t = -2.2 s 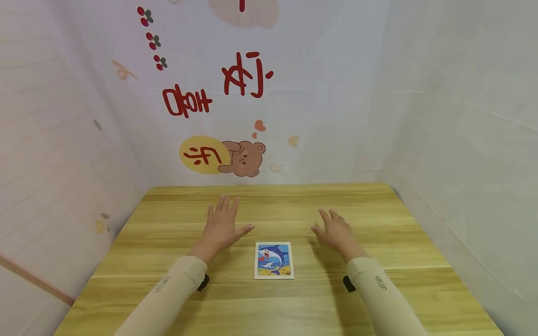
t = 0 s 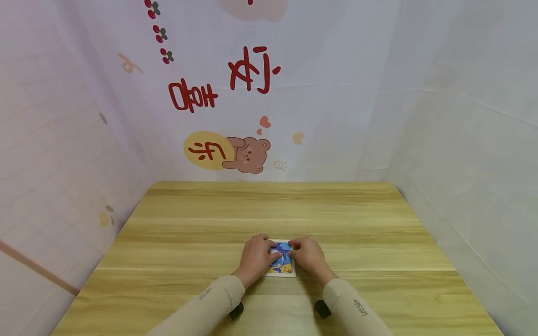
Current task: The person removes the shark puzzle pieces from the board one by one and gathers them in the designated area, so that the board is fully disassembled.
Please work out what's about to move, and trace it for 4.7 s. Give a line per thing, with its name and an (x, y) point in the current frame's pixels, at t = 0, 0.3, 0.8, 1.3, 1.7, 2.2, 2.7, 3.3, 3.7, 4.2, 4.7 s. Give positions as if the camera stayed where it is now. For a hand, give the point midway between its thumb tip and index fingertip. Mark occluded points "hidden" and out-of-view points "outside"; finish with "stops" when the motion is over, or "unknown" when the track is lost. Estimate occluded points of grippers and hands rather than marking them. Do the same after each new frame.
light blue corner puzzle piece: (287, 246) (285, 246) (286, 246) (284, 247) (285, 248) (286, 248) (297, 243) (330, 246) (346, 246) stops
right hand: (288, 251) (288, 252) (288, 250) (286, 251) (287, 251) (288, 251) (299, 245) (335, 246) (350, 248) stops

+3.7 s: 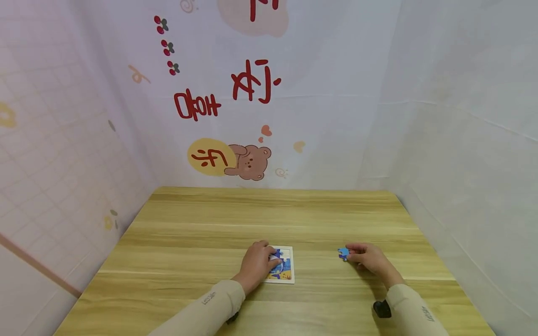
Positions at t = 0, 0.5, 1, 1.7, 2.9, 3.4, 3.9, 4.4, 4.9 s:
dark blue shark-back puzzle piece: (277, 253) (277, 253) (277, 253) (277, 253) (275, 252) (275, 252) (275, 251) (285, 250) (309, 248)
left hand: (278, 261) (278, 261) (278, 261) (272, 259) (268, 260) stops
right hand: (348, 255) (347, 256) (348, 255) (326, 245) (281, 257) (280, 256) (277, 255) (289, 253) (312, 251)

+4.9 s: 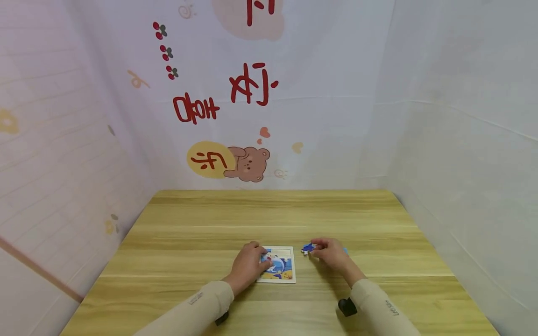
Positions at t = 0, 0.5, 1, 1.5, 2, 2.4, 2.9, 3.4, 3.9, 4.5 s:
dark blue shark-back puzzle piece: (308, 248) (321, 250) stops
left hand: (268, 261) (269, 261) (268, 262) (268, 262) (264, 260) (261, 267) stops
right hand: (312, 251) (325, 254) (329, 256) (322, 252) (293, 252) (272, 254) (267, 259) (267, 258) (266, 256) (265, 253)

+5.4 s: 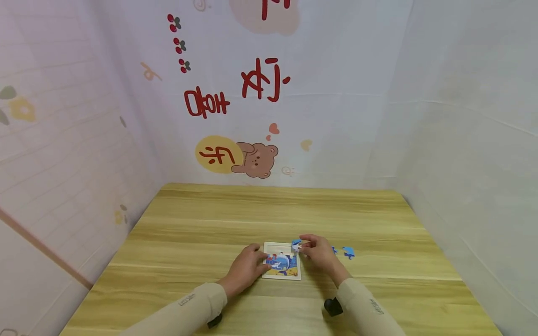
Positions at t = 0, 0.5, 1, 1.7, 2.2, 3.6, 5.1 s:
blue and white shark-snout corner puzzle piece: (296, 245) (305, 248) stops
right hand: (300, 246) (310, 250) (311, 251) (312, 251) (309, 252) (295, 262) (295, 260)

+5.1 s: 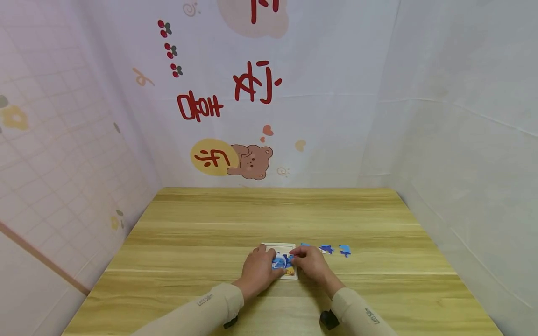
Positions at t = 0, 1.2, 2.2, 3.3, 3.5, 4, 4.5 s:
blue shark-body edge puzzle piece: (289, 260) (295, 259) (346, 266) stops
right hand: (291, 260) (294, 263) (347, 267) (352, 268) (352, 268) (351, 266) (321, 256)

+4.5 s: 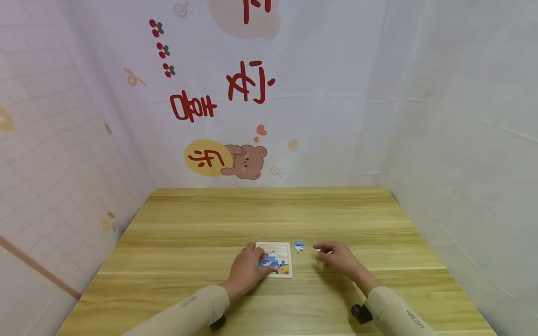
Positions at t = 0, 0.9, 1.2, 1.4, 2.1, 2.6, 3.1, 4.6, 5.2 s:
light blue and white center puzzle piece: (273, 259) (273, 260) (272, 260) (273, 259) (272, 259) (281, 259) (296, 259) (323, 262) (324, 261)
right hand: (316, 254) (277, 260) (276, 262) (276, 261) (275, 259) (283, 259) (298, 261) (326, 264) (327, 264)

